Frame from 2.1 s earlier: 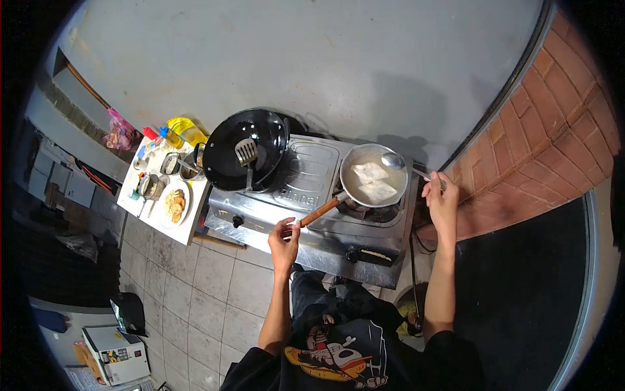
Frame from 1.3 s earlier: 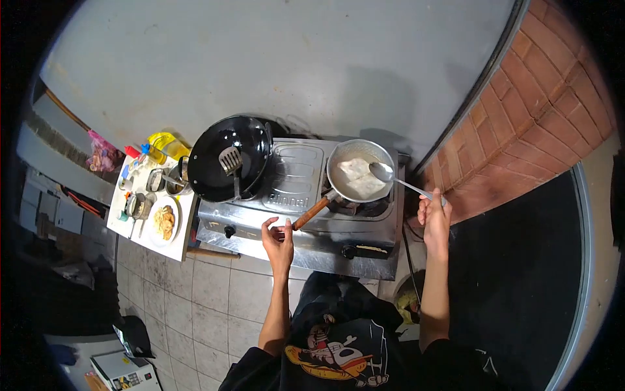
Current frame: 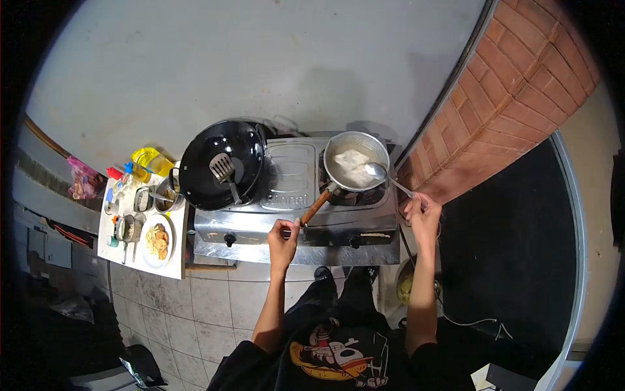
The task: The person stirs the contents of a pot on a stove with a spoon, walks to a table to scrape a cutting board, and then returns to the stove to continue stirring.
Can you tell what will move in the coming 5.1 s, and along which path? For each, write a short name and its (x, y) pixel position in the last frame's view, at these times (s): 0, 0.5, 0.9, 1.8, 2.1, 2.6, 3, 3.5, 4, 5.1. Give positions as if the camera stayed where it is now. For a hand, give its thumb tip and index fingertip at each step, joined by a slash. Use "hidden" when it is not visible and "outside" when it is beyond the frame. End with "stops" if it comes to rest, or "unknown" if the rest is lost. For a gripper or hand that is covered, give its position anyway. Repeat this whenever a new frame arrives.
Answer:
metal spoon: (388, 179) (385, 175) (385, 171) (385, 166) (387, 167) (387, 171) (383, 163) (383, 161) (382, 161) (385, 156)
right hand: (415, 194)/(407, 195) (406, 173)/(403, 185) (404, 168)/(402, 180) (405, 169)/(404, 173) (409, 171)/(407, 172) (408, 178)/(406, 174) (407, 165)/(402, 162) (405, 156)/(400, 157) (403, 148)/(400, 152) (401, 138)/(400, 144)

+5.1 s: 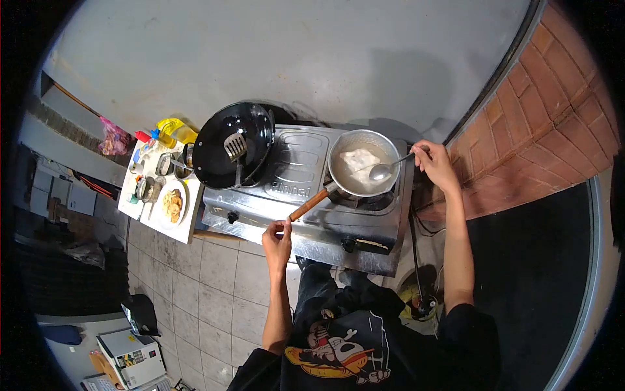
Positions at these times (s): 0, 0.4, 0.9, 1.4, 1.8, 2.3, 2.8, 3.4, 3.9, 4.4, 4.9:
right hand: (415, 148)/(413, 154) (412, 145)/(410, 151) (416, 145)/(413, 153) (418, 146)/(414, 154) (421, 143)/(417, 149) (414, 146)/(412, 153) (414, 147)/(411, 154) (410, 155)/(406, 162) (404, 158)/(400, 165) (406, 155)/(401, 161) (413, 153)/(408, 158)

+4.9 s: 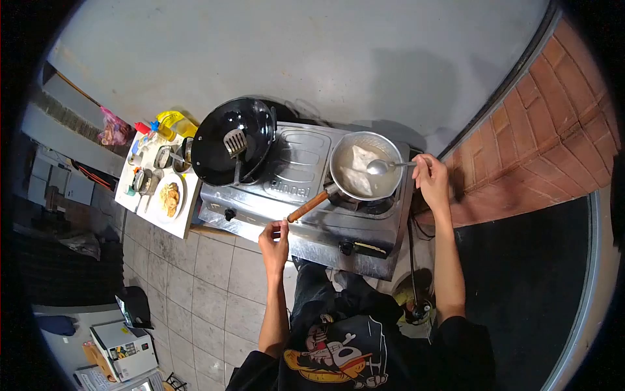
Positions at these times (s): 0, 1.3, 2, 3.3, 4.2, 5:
metal spoon: (394, 164) (389, 173) (390, 178) (397, 176) (392, 175) (402, 184)
left hand: (286, 220)/(285, 226) (289, 222)/(288, 227) (290, 223)/(290, 228) (288, 224)/(286, 227) (286, 227)/(284, 229) (297, 228)/(291, 227)
right hand: (417, 158)/(412, 163) (420, 161)/(414, 169) (417, 165)/(412, 172) (418, 170)/(413, 178) (417, 173)/(410, 175) (432, 192)/(421, 189)

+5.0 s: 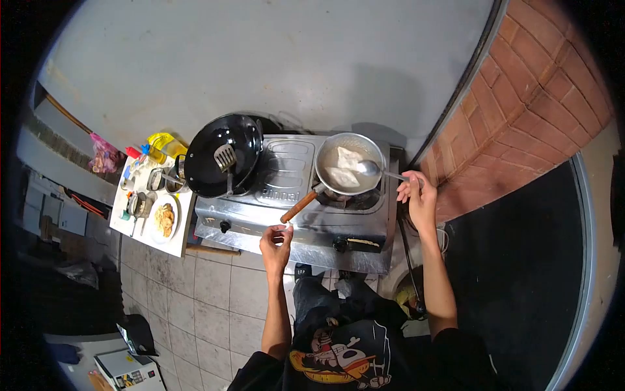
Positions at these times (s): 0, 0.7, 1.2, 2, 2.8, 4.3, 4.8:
metal spoon: (384, 173) (374, 179) (365, 201) (358, 201) (355, 190) (351, 188) (359, 183)
right hand: (412, 175)/(402, 175) (399, 205)/(392, 197) (384, 243)/(381, 229) (360, 239)/(366, 225) (365, 217)/(366, 206) (362, 208)/(362, 200) (373, 205)/(371, 196)

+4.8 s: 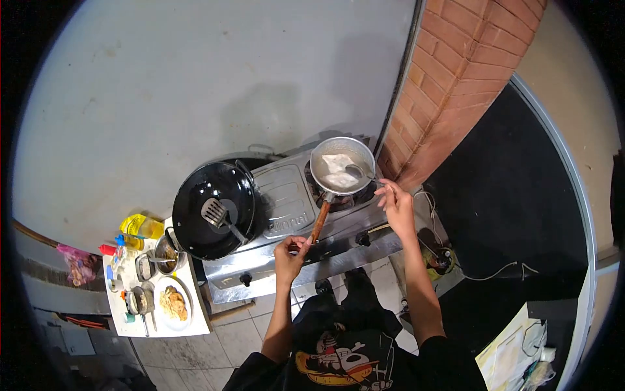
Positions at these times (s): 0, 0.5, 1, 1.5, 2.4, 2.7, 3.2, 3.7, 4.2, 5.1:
metal spoon: (365, 176) (370, 165) (367, 170) (363, 175) (392, 136) (391, 149) (373, 155) (364, 155) (366, 153) (370, 137)
right hand: (387, 188)/(380, 182) (396, 172)/(387, 168) (387, 168)/(379, 167) (384, 168)/(376, 170) (426, 149)/(415, 143) (424, 151)/(414, 150) (395, 144)/(388, 147) (385, 144)/(378, 147) (385, 142)/(379, 146) (397, 139)/(389, 136)

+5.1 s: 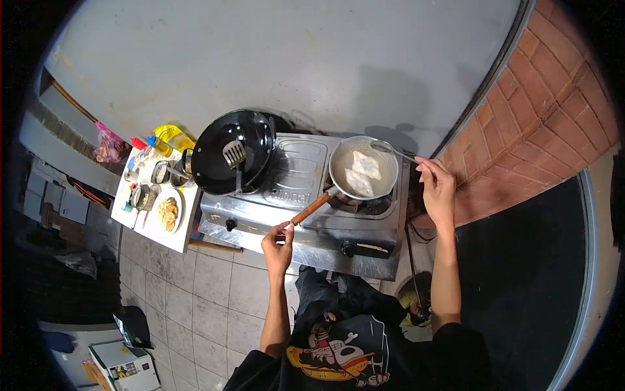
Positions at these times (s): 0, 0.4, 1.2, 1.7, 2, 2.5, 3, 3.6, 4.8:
metal spoon: (395, 152) (394, 163) (392, 154) (400, 172) (389, 181) (402, 175) (397, 178) (393, 179) (375, 188)
right hand: (423, 167)/(416, 160) (417, 166)/(411, 164) (420, 161)/(413, 159) (427, 183)/(422, 176) (417, 189)/(412, 183) (431, 179)/(423, 179) (418, 179)/(414, 178) (418, 177)/(412, 179) (408, 184)/(400, 186)

